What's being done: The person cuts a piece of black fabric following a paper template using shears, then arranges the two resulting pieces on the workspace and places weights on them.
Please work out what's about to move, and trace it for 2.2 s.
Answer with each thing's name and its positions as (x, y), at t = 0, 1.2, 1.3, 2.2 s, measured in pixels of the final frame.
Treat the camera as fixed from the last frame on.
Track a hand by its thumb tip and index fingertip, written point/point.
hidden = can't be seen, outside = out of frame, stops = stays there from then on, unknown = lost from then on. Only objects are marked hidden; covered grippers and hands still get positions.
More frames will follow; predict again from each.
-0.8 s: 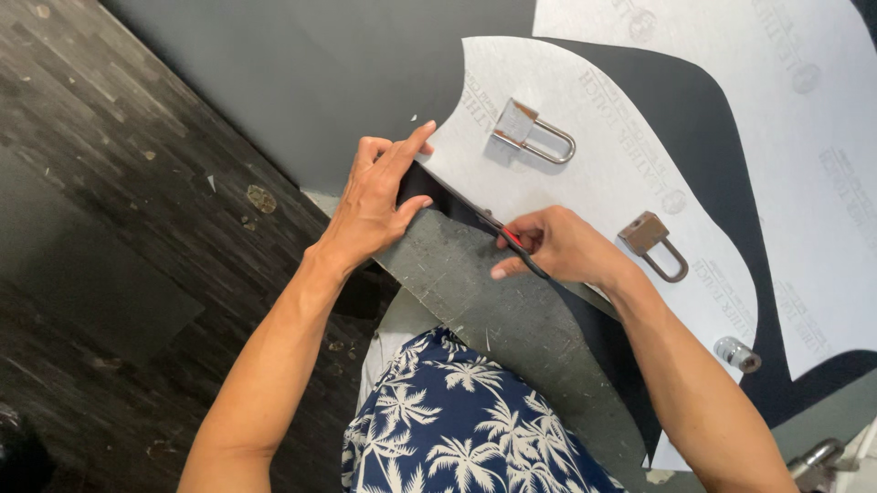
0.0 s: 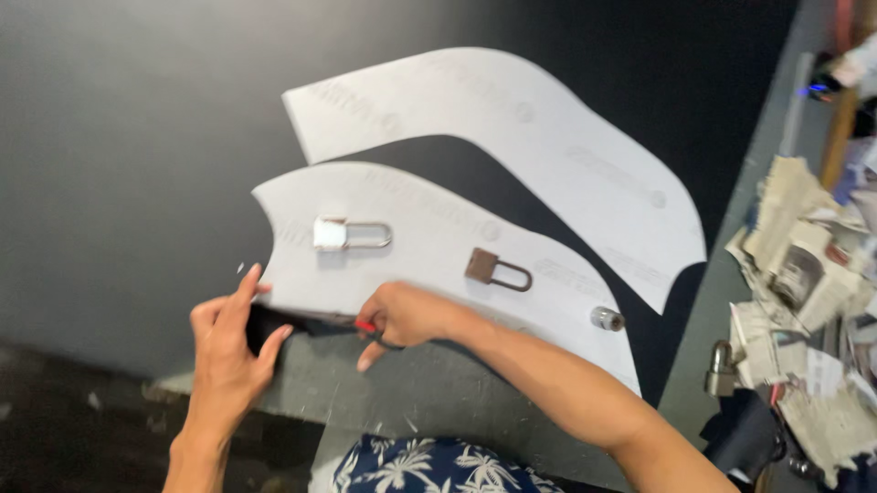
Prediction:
shears with red and black handles: (349, 323) (455, 354) (448, 351) (442, 354)
left hand: (291, 334)/(256, 267) (282, 263)/(270, 254) (291, 258)/(266, 257) (247, 251)/(239, 232)
right hand: (364, 370)/(373, 337) (497, 423)/(513, 371) (494, 422)/(511, 370) (693, 349)/(698, 340)

